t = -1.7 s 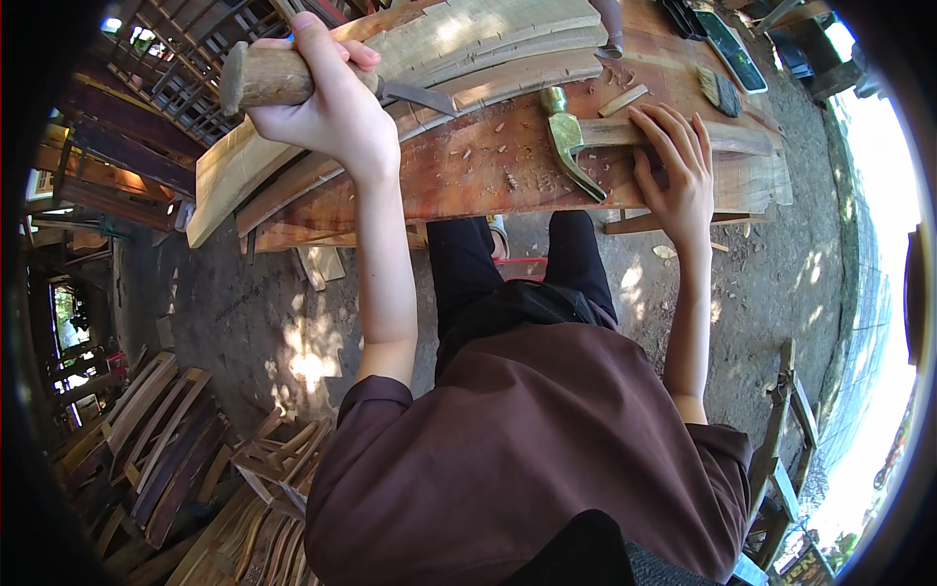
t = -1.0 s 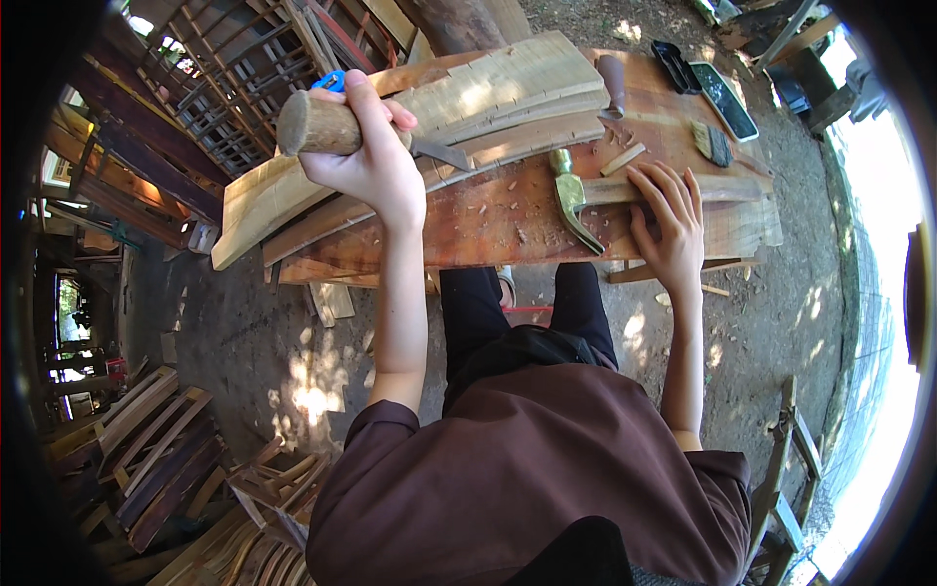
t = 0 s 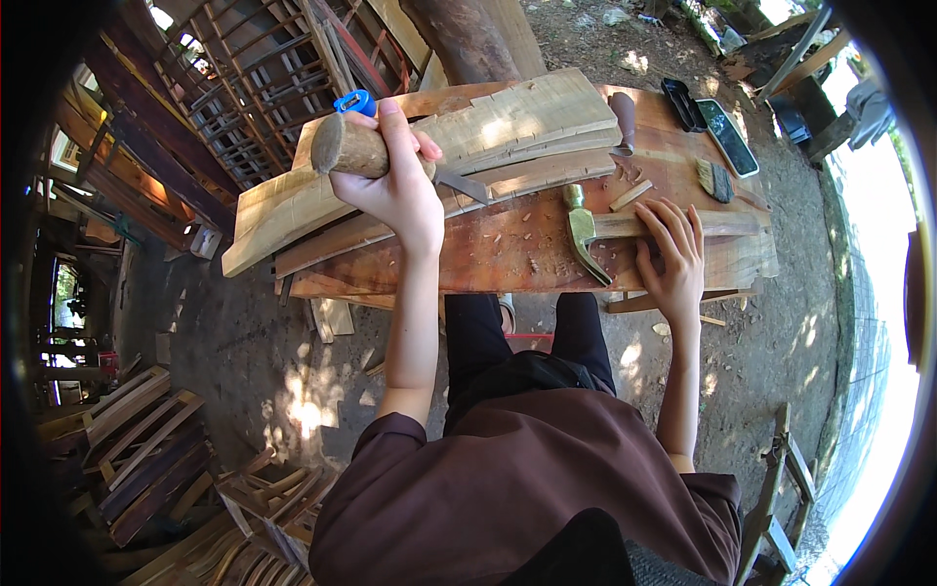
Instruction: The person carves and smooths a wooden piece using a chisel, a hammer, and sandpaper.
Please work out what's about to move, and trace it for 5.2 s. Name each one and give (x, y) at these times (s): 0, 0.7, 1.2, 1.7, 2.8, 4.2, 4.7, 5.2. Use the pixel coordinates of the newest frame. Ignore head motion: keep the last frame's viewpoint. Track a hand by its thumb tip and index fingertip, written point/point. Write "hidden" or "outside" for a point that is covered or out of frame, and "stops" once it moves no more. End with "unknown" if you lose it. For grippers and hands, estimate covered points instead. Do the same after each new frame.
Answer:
wooden-handled chisel: (398, 160) (403, 152) (433, 128) (446, 111) (443, 125) (304, 312) (321, 361) (339, 305)
claw hammer: (630, 224) (630, 224) (632, 226) (650, 208) (746, 178) (683, 235) (678, 217) (667, 219)
left hand: (387, 103)/(384, 135) (400, 97)/(389, 121) (450, 71)/(434, 87) (469, 67)/(454, 65) (472, 80)/(455, 81) (239, 300)/(247, 316) (248, 358)/(271, 354) (250, 315)/(289, 298)

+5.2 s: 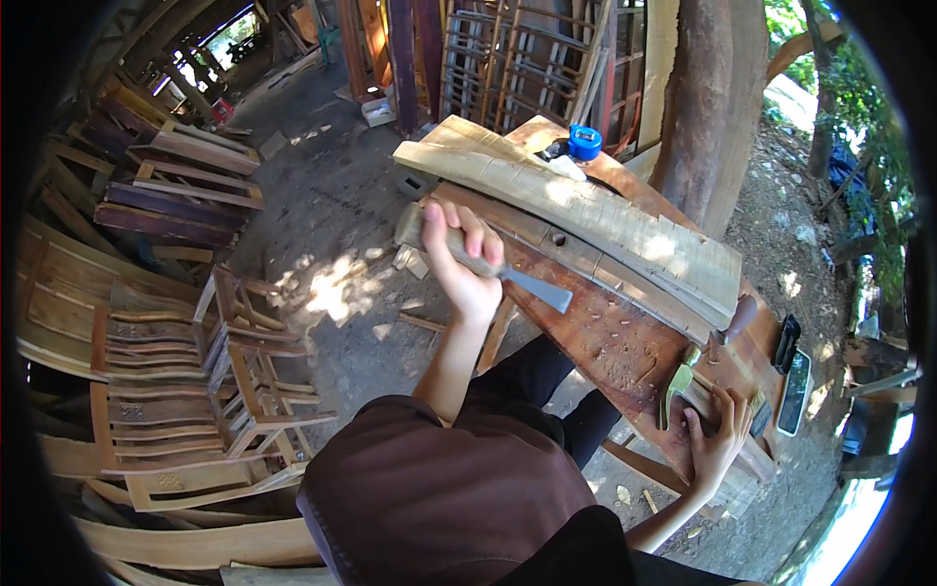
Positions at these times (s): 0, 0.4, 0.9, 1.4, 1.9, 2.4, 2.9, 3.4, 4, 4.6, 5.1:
wooden-handled chisel: (480, 261) (363, 243) (298, 275) (368, 282) (440, 269) (589, 261) (578, 232) (593, 227) (593, 234) (615, 224) (636, 211)
left hand: (422, 208)/(453, 224) (300, 218)/(331, 221) (245, 271)/(265, 271) (289, 244)/(320, 253) (353, 202)/(393, 224) (583, 210)/(590, 226) (573, 174)/(571, 209) (601, 168)/(592, 203) (611, 181)/(603, 216) (645, 183)/(637, 192) (680, 186)/(668, 194)
right hand: (692, 409)/(722, 389) (730, 409)/(735, 405) (739, 398)/(743, 393) (727, 399)/(734, 393) (715, 402)/(721, 396) (719, 407)/(724, 404) stops

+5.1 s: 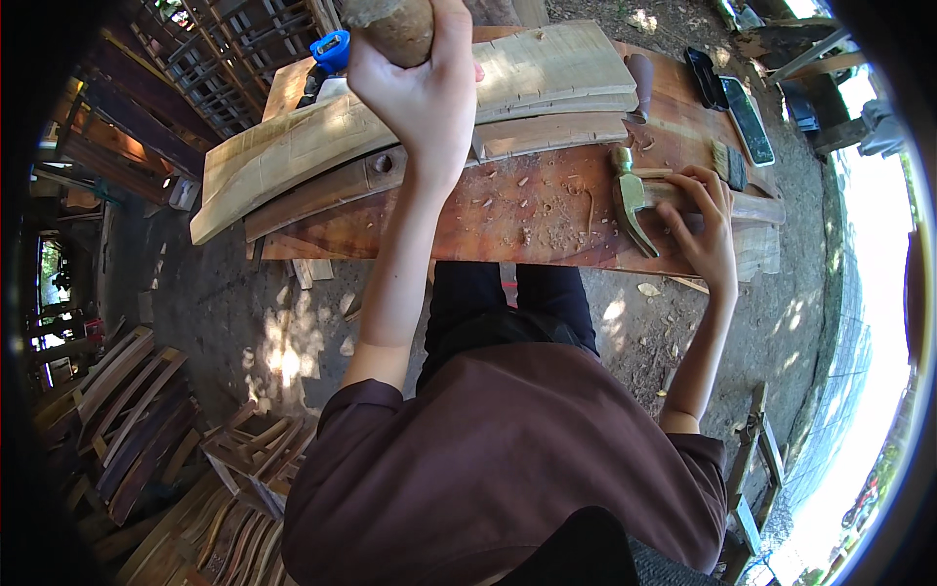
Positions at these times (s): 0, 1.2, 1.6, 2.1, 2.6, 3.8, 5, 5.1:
wooden-handled chisel: (419, 62) (439, 62) (465, 58) (431, 70) (407, 87) (408, 97) (382, 168) (381, 166)
claw hammer: (674, 198) (701, 123) (700, 111) (618, 76) (583, 114) (645, 259) (697, 259) (689, 256)
left hand: outside/(442, 9) (491, 24)/(479, 51) (514, 34)/(495, 33) (477, 35)/(465, 57) (445, 38)/(438, 59) (443, 48)/(436, 70) (331, 143)/(330, 152) (318, 144)/(331, 159)
right hand: (672, 199)/(680, 179) outside outside (427, 46)/(546, 36) (316, 28)/(515, 5) (345, 76)/(595, 76) (719, 228)/(684, 240) (711, 222)/(676, 234)

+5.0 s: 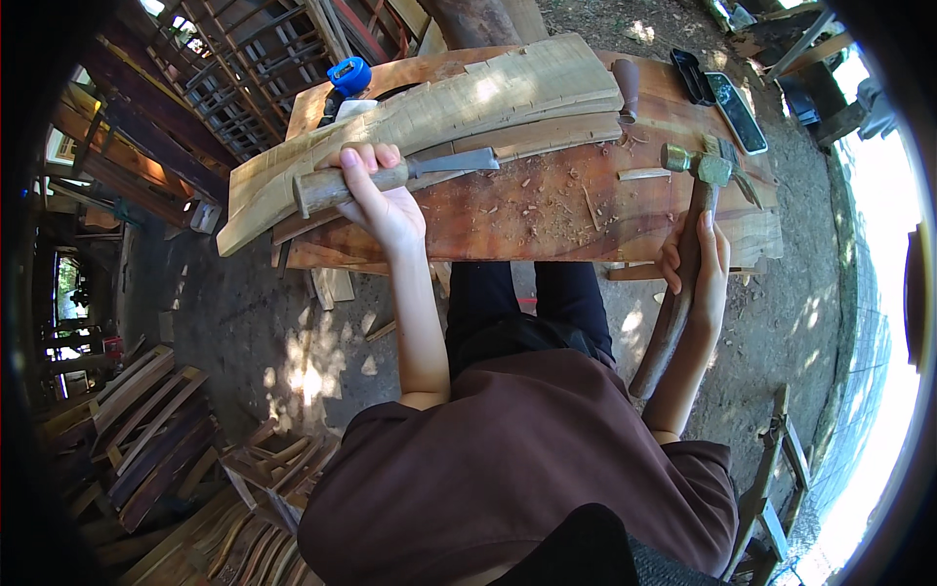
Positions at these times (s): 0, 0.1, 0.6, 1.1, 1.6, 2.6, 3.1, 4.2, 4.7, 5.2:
wooden-handled chisel: (395, 174) (395, 174) (373, 171) (381, 153) (416, 142) (416, 160) (415, 165) (611, 152) (605, 136) (604, 125)
claw hammer: (693, 242) (685, 240) (674, 229) (678, 232) (678, 230) (678, 228) (678, 230) (682, 245) (685, 237) (686, 232)
left hand: (350, 153)/(349, 162) (338, 155)/(350, 168) (305, 150)/(319, 162) (379, 103)/(383, 121) (432, 93)/(428, 111) (431, 118)/(414, 119) (426, 123)/(413, 126) (666, 145)/(665, 132) (663, 129)/(659, 119) (651, 115)/(645, 91)
right hand: (710, 209)/(680, 226) (702, 205)/(672, 222) (691, 192)/(662, 209) (694, 193)/(666, 211) (694, 191)/(665, 207) (693, 190)/(665, 207) (692, 191)/(664, 208) (700, 189)/(673, 204) stops

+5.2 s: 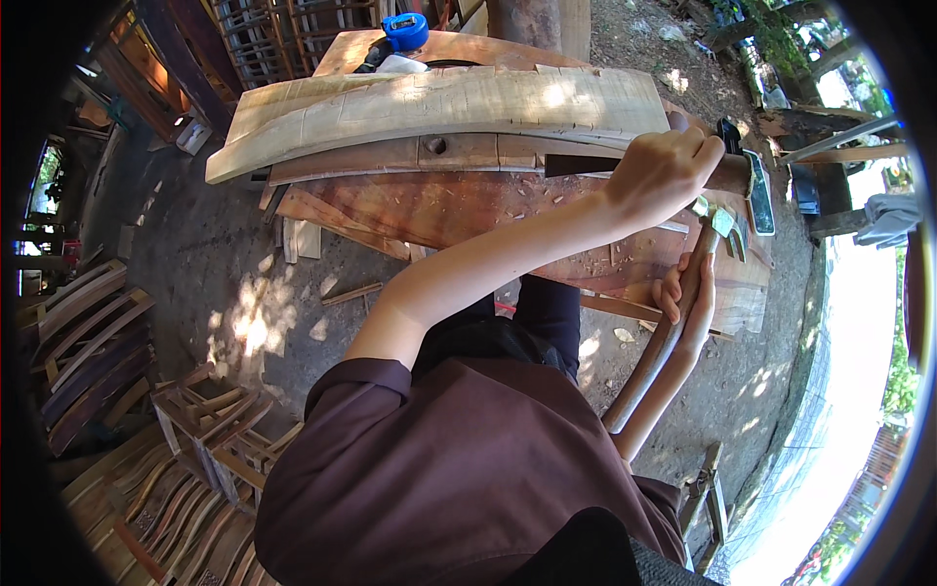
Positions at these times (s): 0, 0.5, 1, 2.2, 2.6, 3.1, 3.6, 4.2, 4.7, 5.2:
wooden-handled chisel: (650, 170) (648, 166) (641, 164) (616, 148) (615, 159) (613, 158) (611, 159) (615, 170) stops
claw hammer: (688, 290) (795, 268) (777, 247) (787, 270) (697, 273) (683, 234) (680, 231) (682, 243) stops
left hand: (694, 177)/(701, 156) (699, 179)/(703, 152) (697, 173)/(697, 150) (679, 162)/(667, 131) (678, 169)/(662, 152) (675, 172)/(660, 150) (676, 178)/(658, 151) (675, 193)/(665, 167) stops
right hand: (714, 257)/(684, 262) (825, 246)/(789, 237) (807, 226)/(775, 238) (810, 237)/(782, 253) (718, 206)/(689, 214) (694, 211)/(670, 219) (697, 221)/(668, 227) stops

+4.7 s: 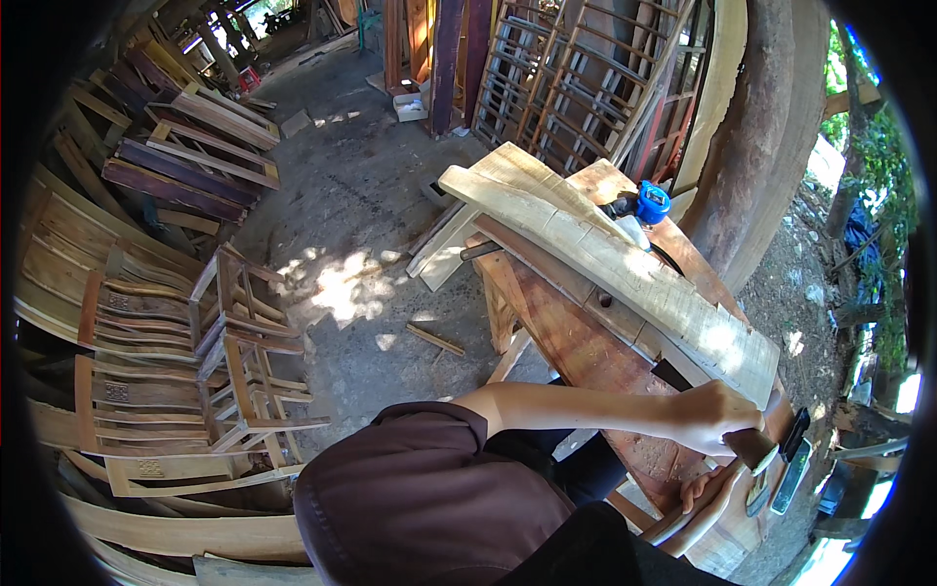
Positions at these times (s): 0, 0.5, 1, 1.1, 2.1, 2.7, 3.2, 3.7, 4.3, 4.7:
wooden-handled chisel: (714, 415) (714, 412) (718, 413) (714, 410) (729, 406) (728, 403) (728, 389) (725, 392) (713, 390) (707, 381)
claw hammer: (716, 488) (715, 486) (705, 508) (697, 498) (704, 499) (706, 496) (772, 548) (797, 543) (771, 525) (770, 523)
left hand: (738, 452)/(746, 432) (737, 452)/(743, 431) (742, 447)/(748, 427) (741, 440)/(750, 423) (753, 434)/(761, 414) (756, 431)/(766, 410) (754, 411)/(749, 390) (752, 411)/(745, 393) (739, 410)/(733, 393) (736, 400)/(729, 385)
right hand: (741, 477)/(719, 470) (740, 475)/(719, 469) (738, 482)/(722, 474) (736, 469)/(716, 465) (738, 478)/(715, 471) (739, 478)/(716, 473) (802, 538)/(786, 523) (818, 546)/(803, 517) (799, 498)/(773, 505) (795, 501)/(772, 505)

